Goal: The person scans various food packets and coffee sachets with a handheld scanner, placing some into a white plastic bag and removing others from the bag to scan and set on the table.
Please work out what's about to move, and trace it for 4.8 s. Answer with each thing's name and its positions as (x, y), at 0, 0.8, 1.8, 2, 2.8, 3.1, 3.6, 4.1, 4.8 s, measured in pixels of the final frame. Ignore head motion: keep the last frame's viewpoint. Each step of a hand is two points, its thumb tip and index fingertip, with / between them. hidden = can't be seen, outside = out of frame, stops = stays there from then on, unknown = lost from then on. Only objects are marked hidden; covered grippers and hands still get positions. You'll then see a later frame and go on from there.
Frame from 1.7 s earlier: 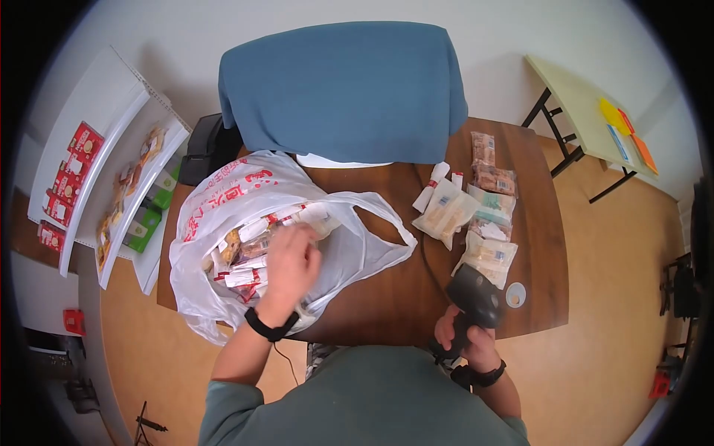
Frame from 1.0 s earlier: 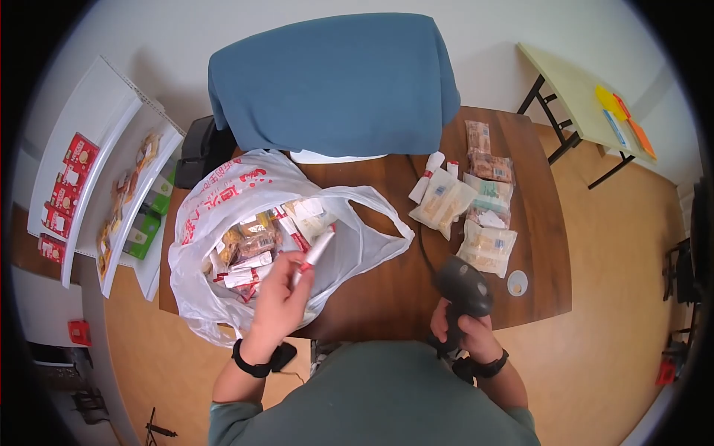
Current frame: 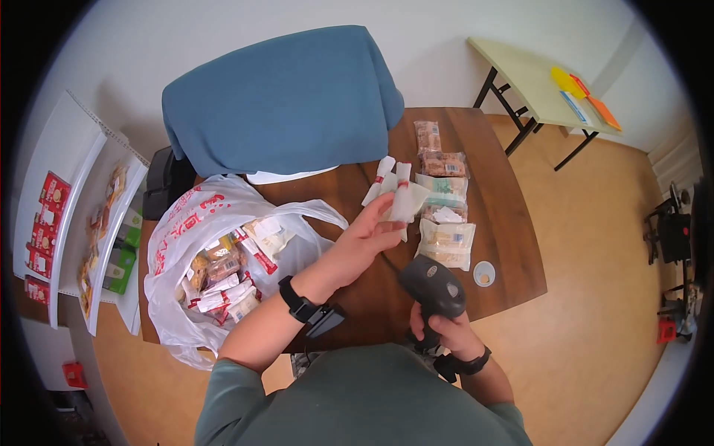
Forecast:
black handheld barcode scanner: (433, 290) (409, 293) (395, 305) (399, 299) (439, 295) (429, 294) (412, 295) (397, 301) (466, 291)
red and white coffee sachet: (402, 195) (419, 179) (419, 179) (419, 179) (419, 179) hidden hidden hidden hidden
red and white coffee sachet: (255, 251) (246, 243) (318, 277) (334, 280) (406, 198) (421, 188) stops
pale snack packet with white label: (269, 234) (269, 234) (269, 234) (269, 234) (269, 234) (269, 234) (271, 232) (285, 260) (409, 233)
left hand: (393, 238)/(396, 202) (270, 269)/(262, 258) (310, 291)/(323, 302) (327, 295)/(336, 307) (399, 242)/(398, 215) (305, 267)/(307, 263) (276, 256)/(266, 261) (275, 291)/(276, 301) (385, 250)/(373, 255)
right hand: (430, 322)/(415, 297) (412, 322)/(392, 299) (395, 337)/(389, 327) (398, 331)/(392, 321) (438, 329)/(418, 301) (432, 327)/(408, 303) (415, 330)/(392, 303) (403, 331)/(384, 310) (470, 324)/(442, 300)

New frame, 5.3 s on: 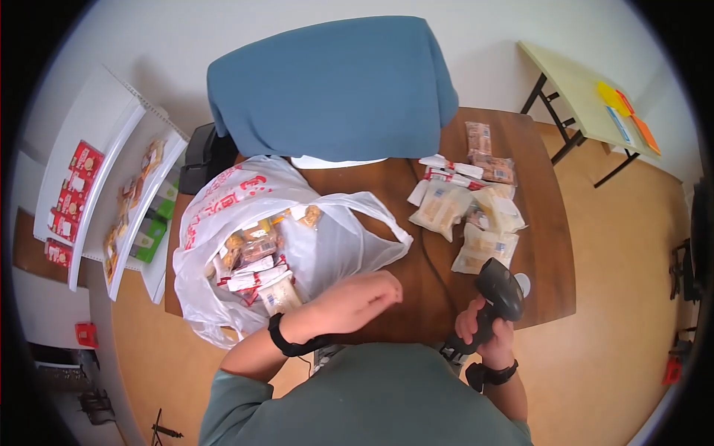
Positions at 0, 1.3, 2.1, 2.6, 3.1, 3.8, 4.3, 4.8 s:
black handheld barcode scanner: (498, 295) (427, 315) (502, 305) (463, 305) (420, 331) (376, 320) (477, 320) (494, 314)
clear packet of orange snack: (309, 215) (369, 277) (456, 195) (448, 181) stops
pale cake packet with barcode: (279, 295) (279, 295) (279, 295) (281, 299) (282, 303) (322, 289) (395, 291) (457, 242)
left hand: (386, 300)/(385, 299) (341, 268)/(382, 252) (447, 244)/(449, 234) (298, 287)/(306, 280) (290, 311)/(271, 282) (321, 311)/(305, 274) (375, 313)/(377, 270) (454, 277)/(474, 246)
right hand: (503, 322)/(479, 304) (430, 346)/(426, 336) (506, 336)/(481, 317) (471, 334)/(445, 316) (425, 363)/(407, 343) (375, 344)/(374, 343) (466, 342)/(455, 320) (489, 327)/(480, 298)

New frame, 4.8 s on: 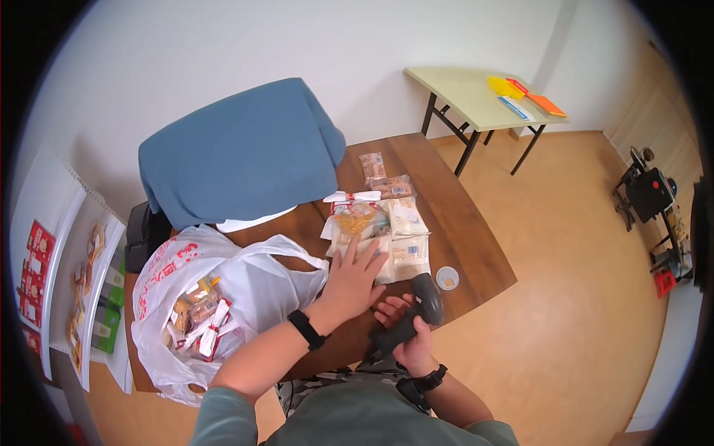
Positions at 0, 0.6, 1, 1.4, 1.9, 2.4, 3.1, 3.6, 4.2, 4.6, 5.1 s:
black handheld barcode scanner: (423, 304) (427, 265) (426, 269) (422, 272) (403, 304) (332, 352) (387, 321) (410, 319) (375, 306) (374, 297) (369, 296)
pale cake packet with barcode: (368, 256) (371, 230) (356, 251) stops
red and white coffee sachet: (214, 328) (214, 328) (214, 328) (214, 328) (227, 320) (283, 327) (336, 297) (377, 236) stops
red and white coffee sachet: hidden hidden (198, 332) (198, 332) (198, 332) (198, 332) (198, 332) (198, 332) (209, 323) (223, 324) (327, 274)
left hand: (377, 287)/(384, 254) (385, 255)/(392, 225) (372, 290)/(374, 279) (244, 345)/(239, 335) (221, 344)/(215, 333) (272, 335)/(284, 331) (326, 324)/(328, 297) (336, 309)/(344, 282) (206, 338)/(197, 323) (225, 327)/(223, 313) (319, 289)/(319, 270)
right hand: (421, 316)/(405, 296) (427, 272)/(412, 265) (431, 274)/(410, 269) (429, 272)/(410, 269) (403, 322)/(388, 300) (333, 379)/(328, 367) (378, 350)/(371, 333) (403, 343)/(388, 333) (371, 332)/(360, 315) (367, 325)/(357, 306) (370, 326)/(366, 316)

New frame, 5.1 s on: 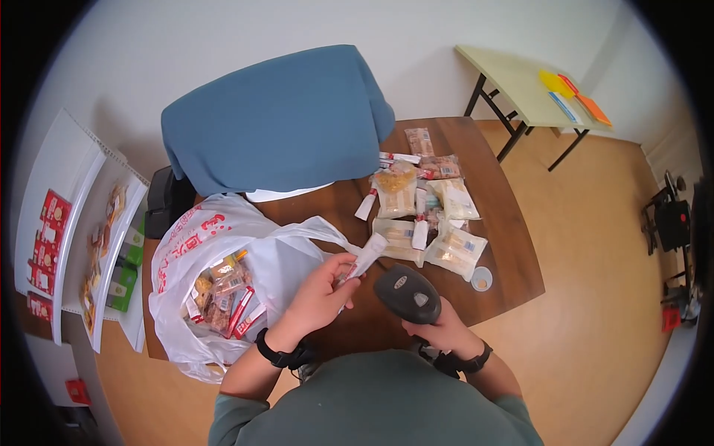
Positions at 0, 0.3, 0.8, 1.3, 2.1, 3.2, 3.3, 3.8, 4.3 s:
black handheld barcode scanner: (407, 295) (436, 283) (442, 286) (430, 285) (410, 296) (436, 298) (434, 299) (407, 298) (411, 300)
red and white coffee sachet: (364, 261) (378, 255) (417, 207) (417, 207) (417, 207) hidden hidden hidden hidden
red and white coffee sachet: (250, 320) (250, 320) (250, 320) (257, 310) (272, 318) (431, 211) stops
left hand: (356, 282)/(358, 261) (373, 279)/(376, 252) (363, 279)/(382, 264) (253, 321)/(251, 307) (266, 336)/(257, 325) (394, 282)/(404, 257) (374, 297)/(382, 281) (241, 312)/(239, 300) (250, 314)/(244, 299)
right hand: (404, 327)/(402, 316) (423, 312)/(422, 307) (428, 313)/(425, 296) (423, 311)/(414, 290) (402, 326)/(394, 305) (424, 327)/(421, 310) (421, 328)/(418, 312) (401, 327)/(392, 304) (403, 328)/(395, 307)

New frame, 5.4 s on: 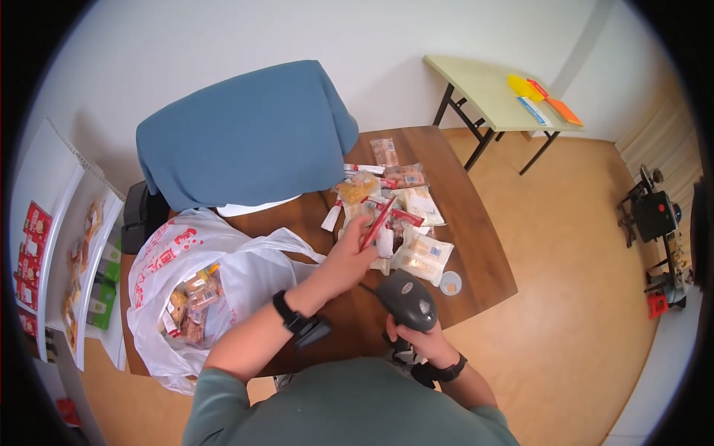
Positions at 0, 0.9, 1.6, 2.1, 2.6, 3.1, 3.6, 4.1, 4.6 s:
black handheld barcode scanner: (406, 302) (412, 300) (376, 303) (377, 303) (372, 307) (356, 326) (418, 309) (406, 309) (395, 306)
clear packet of brown biscuits: (203, 297) (203, 297) (207, 293) (209, 291) (220, 300) (311, 293) (386, 214) (378, 210) (378, 210)
left hand: (376, 253)/(376, 226) (380, 268)/(381, 260) (208, 304)/(201, 295) (214, 308)/(198, 281) (223, 319)/(204, 293) (297, 317)/(290, 284) (380, 236)/(373, 198) (291, 289)/(296, 281) (205, 282)/(207, 282)
right hand: (393, 330)/(390, 311) (402, 330)/(394, 309) (371, 333)/(358, 306) (373, 331)/(362, 312) (367, 337)/(360, 320) (356, 353)/(356, 346) (406, 335)/(401, 316) (401, 334)/(390, 317) (389, 335)/(378, 313)

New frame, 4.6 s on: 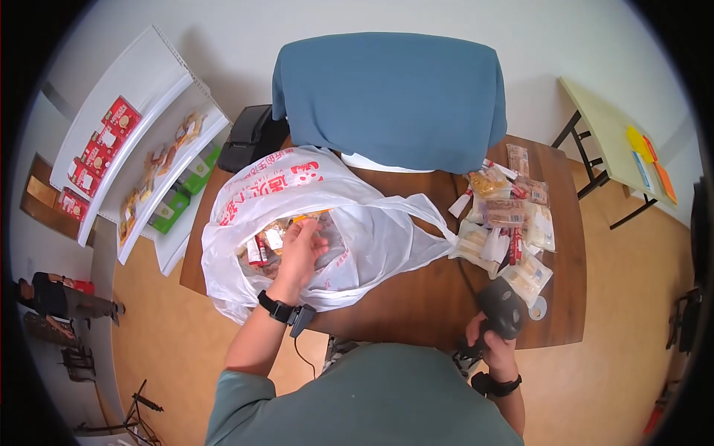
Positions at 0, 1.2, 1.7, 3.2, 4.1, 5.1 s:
black handheld barcode scanner: (501, 311) (475, 312) (519, 321) (533, 305) stops
white plastic bag with red print: (307, 231) (307, 231) (326, 243) (333, 231) (309, 235) (317, 236)
yellow cake packet with white label: (303, 225) (406, 262) (438, 273) (511, 183) stops
left hand: (312, 222)/(314, 223) (381, 272)/(386, 250) (418, 270)/(419, 254) (460, 275)/(467, 262) (281, 237)/(266, 206) (333, 219)/(326, 200)
right hand: (487, 337)/(482, 312) (464, 337)/(463, 324) (505, 343)/(500, 322) (534, 323)/(520, 306) (528, 322)/(517, 305) (526, 317)/(518, 301)

